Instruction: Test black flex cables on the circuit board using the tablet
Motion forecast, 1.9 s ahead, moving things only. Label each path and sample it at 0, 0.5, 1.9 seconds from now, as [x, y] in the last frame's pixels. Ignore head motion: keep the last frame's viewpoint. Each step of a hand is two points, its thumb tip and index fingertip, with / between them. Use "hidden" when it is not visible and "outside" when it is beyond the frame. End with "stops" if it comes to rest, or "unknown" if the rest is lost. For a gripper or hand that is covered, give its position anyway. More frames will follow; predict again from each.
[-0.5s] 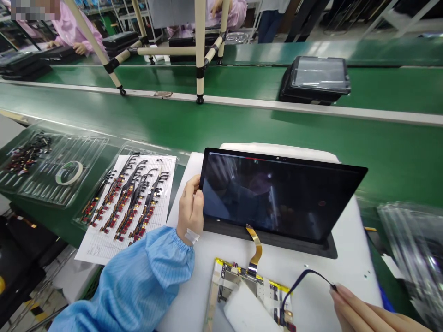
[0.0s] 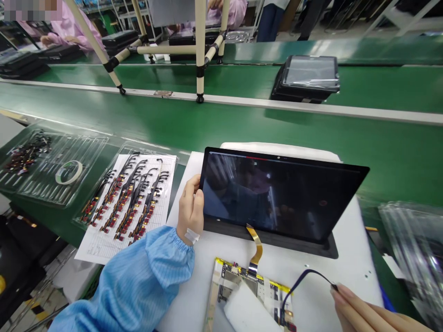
black flex cable: hidden [303, 272] [319, 299]
left hand: [199, 188]/[203, 174] [203, 195]/[198, 171] [237, 239]/[276, 234]

